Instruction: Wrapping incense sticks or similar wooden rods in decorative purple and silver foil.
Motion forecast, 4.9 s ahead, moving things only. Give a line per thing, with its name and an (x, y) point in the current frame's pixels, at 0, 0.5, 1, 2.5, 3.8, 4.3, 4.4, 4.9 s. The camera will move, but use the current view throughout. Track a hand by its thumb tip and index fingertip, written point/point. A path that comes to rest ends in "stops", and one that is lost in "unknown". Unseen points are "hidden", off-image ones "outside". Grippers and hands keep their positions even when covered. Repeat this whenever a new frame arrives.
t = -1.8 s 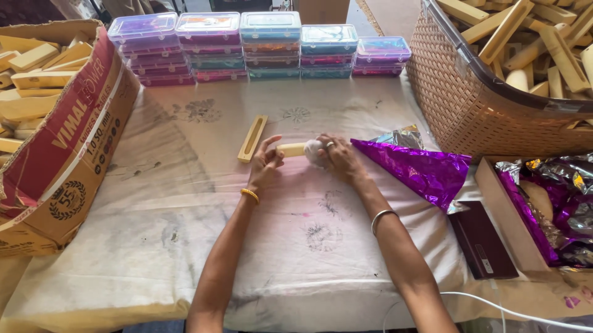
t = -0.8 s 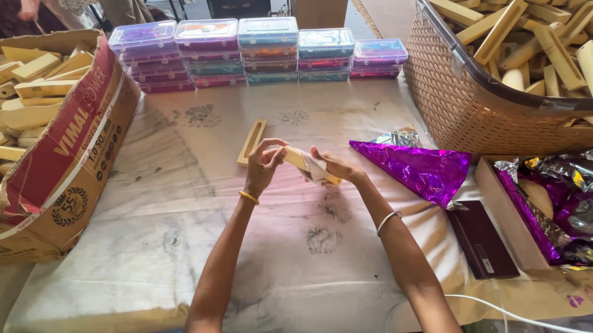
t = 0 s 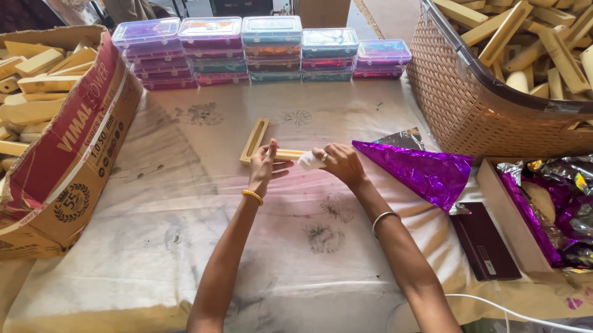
slotted wooden holder: (298, 155) (306, 154) (303, 151) (306, 156) (301, 149) stops
small white cloth: (310, 161) (324, 139) (335, 136) (290, 152) (320, 142) (280, 157) (282, 162) (293, 164)
left hand: (273, 141)/(281, 147) (295, 147)/(295, 144) (286, 148)/(286, 149) (286, 153)/(289, 155) (277, 150)/(287, 149) (263, 148)/(280, 154) (268, 148)/(279, 162) (274, 149)/(280, 154)
right hand: (311, 165)/(318, 147) (334, 131)/(328, 155) (332, 134)/(341, 131) (297, 159)/(295, 150) (320, 145)/(322, 135) (283, 171)/(276, 152) (288, 168)/(277, 155) (296, 164)/(300, 145)

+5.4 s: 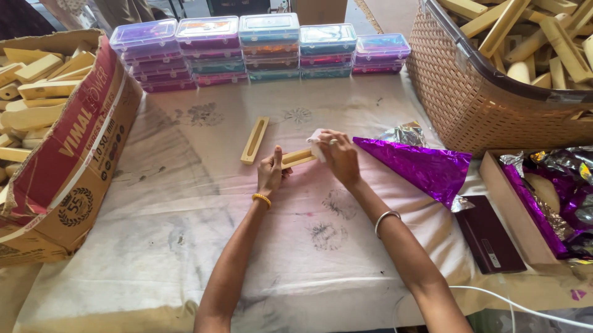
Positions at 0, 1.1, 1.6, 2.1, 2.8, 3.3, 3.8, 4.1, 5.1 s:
slotted wooden holder: (304, 156) (304, 149) (303, 151) (304, 155) (306, 155) (299, 147) (307, 145) (265, 140) (309, 167)
small white cloth: (318, 144) (288, 141) (314, 144) (299, 147) (316, 152) (325, 137) (331, 142) (305, 161) (329, 142)
left hand: (278, 146)/(291, 157) (285, 151)/(282, 147) (289, 150)/(288, 146) (293, 150)/(290, 146) (289, 149)/(288, 146) (274, 142)/(277, 143) (306, 156)/(294, 145) (283, 148)/(284, 144) (316, 171)/(306, 166)
right hand: (317, 142)/(318, 138) (292, 155)/(288, 138) (322, 147)/(320, 139) (309, 152)/(305, 141) (323, 138)/(323, 148) (325, 134)/(324, 128) (333, 130)/(324, 140) (301, 147)/(300, 140) (331, 135)/(329, 137)

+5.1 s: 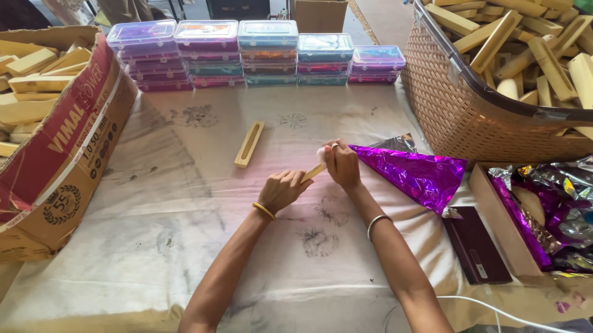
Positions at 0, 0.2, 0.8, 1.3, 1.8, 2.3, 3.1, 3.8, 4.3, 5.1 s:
slotted wooden holder: (304, 177) (305, 174) (302, 163) (302, 161) (305, 161) (308, 155) (305, 156) (307, 156) (288, 145) (258, 148)
small white cloth: (324, 153) (323, 156) (318, 141) (313, 154) (295, 162) (326, 143) (294, 160) (330, 143) (315, 167) (293, 173)
left hand: (311, 181)/(301, 175) (308, 180)/(299, 171) (296, 172)/(286, 157) (298, 171)/(288, 155) (295, 171)/(289, 155) (294, 172)/(288, 154) (286, 172)/(275, 151) (287, 161)/(288, 151) (300, 165)/(290, 147) (275, 155)/(274, 146)
right hand: (327, 146)/(325, 148) (326, 143)/(327, 158) (318, 148)/(322, 146) (307, 163)/(310, 158) (301, 168)/(291, 161) (322, 153)/(316, 150) (282, 177)/(276, 158) (334, 139)/(332, 143) (314, 149)/(304, 158) (291, 188)/(295, 155)

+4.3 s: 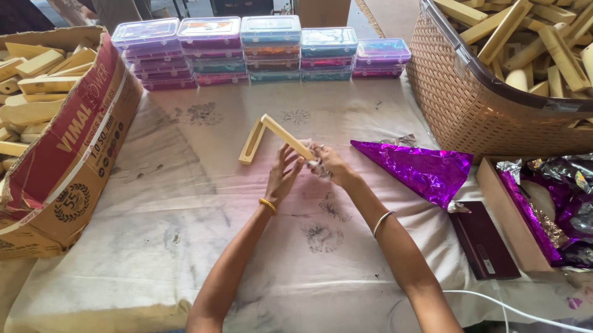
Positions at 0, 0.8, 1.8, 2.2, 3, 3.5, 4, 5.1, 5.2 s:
slotted wooden holder: (289, 139) (260, 142) (303, 170) (311, 160) (303, 158) (309, 157) (306, 154) (265, 148) (241, 136)
small white cloth: (317, 160) (294, 167) (316, 142) (332, 143) (318, 156) (302, 155) (316, 150) (337, 121) (368, 102)
left hand: (302, 159)/(292, 140) (276, 148)/(275, 140) (310, 175)/(305, 162) (299, 167)/(298, 149) (293, 168)/(285, 153) (293, 169)/(282, 146) (295, 167)/(288, 150) (261, 142)/(261, 140) (248, 140)/(245, 133)
right hand: (316, 142)/(306, 151) (292, 181)/(296, 149) (319, 145)/(317, 138) (330, 134)/(331, 140) (315, 163)/(312, 153) (301, 156)/(307, 146) (320, 149)/(321, 139) (337, 133)/(352, 115) (340, 133)/(363, 111)

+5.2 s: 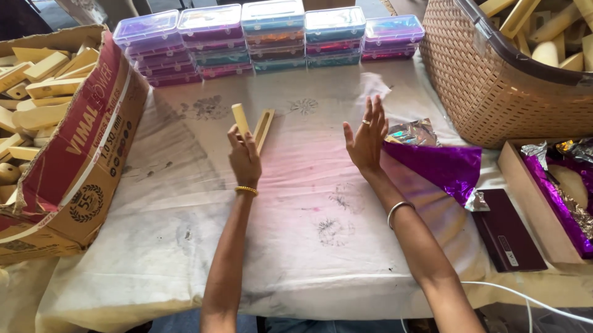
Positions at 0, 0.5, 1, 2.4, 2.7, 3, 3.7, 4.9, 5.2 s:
slotted wooden holder: (244, 130) (276, 148) (303, 154) (305, 149) (304, 149) (304, 149) (318, 135) (323, 143) (323, 143)
slotted wooden holder: (261, 131) (290, 135) (304, 159) (305, 155) (304, 155) (304, 154) (318, 139) (324, 132) (324, 132)
small white cloth: (372, 89) (390, 114) stops
purple and silver foil sheet: (434, 164) (434, 164) (434, 164) (434, 164) (434, 164) (434, 164) (434, 164) (390, 120) (313, 154)
left hand: (250, 133)/(247, 127) (278, 155)/(275, 138) (296, 166)/(287, 148) (284, 161)/(275, 139) (285, 161)/(279, 144) (284, 160)/(279, 144) (280, 155)/(276, 144) (289, 148)/(290, 146) (289, 153)/(277, 132)
right hand: (345, 122)/(368, 98) (318, 146)/(327, 115) (313, 164)/(314, 146) (316, 156)/(319, 138) (315, 157)/(317, 138) (316, 158)/(318, 139) (323, 146)/(334, 125) (337, 126)/(344, 122) (279, 187)/(280, 177)

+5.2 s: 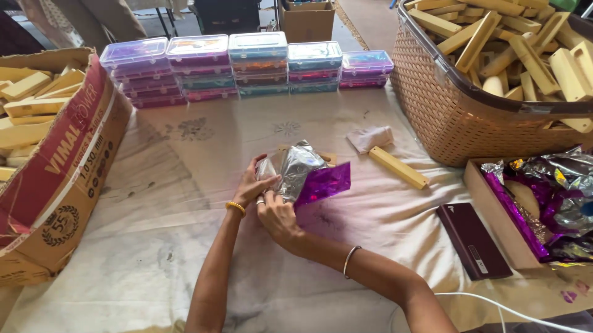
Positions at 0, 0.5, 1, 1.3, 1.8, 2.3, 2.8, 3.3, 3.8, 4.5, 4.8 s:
slotted wooden holder: (316, 163) (316, 163) (316, 163) (316, 163) (309, 157) (309, 154) (322, 156) (322, 156) (322, 156) (343, 130) (317, 139)
slotted wooden holder: (317, 155) (317, 155) (317, 155) (317, 155) (308, 147) (308, 148) (328, 132) (343, 122) (319, 150) (314, 152) (314, 152)
purple and silver foil sheet: (304, 174) (296, 175) (294, 191) (293, 183) (259, 166) (262, 167) (266, 168) (259, 169) (263, 174) (261, 168) (261, 167)
left hand: (278, 174)/(267, 153) (263, 170)/(241, 146) (268, 169)/(271, 160) (282, 170)/(278, 157) (248, 172)/(259, 159) (252, 181)/(257, 158) (244, 185)/(257, 159) (247, 180)/(256, 160) (271, 194)/(257, 161) (249, 178)/(257, 161) (254, 175)/(257, 161)
right hand: (268, 207)/(269, 197) (287, 203)/(292, 192) (260, 211)/(266, 184) (276, 192)/(281, 183) (313, 161)/(319, 152) (307, 168)/(319, 145) (324, 146)/(338, 142) (340, 134)/(355, 136) (324, 156)/(338, 143) (343, 138)/(352, 128) (324, 150)/(324, 133)

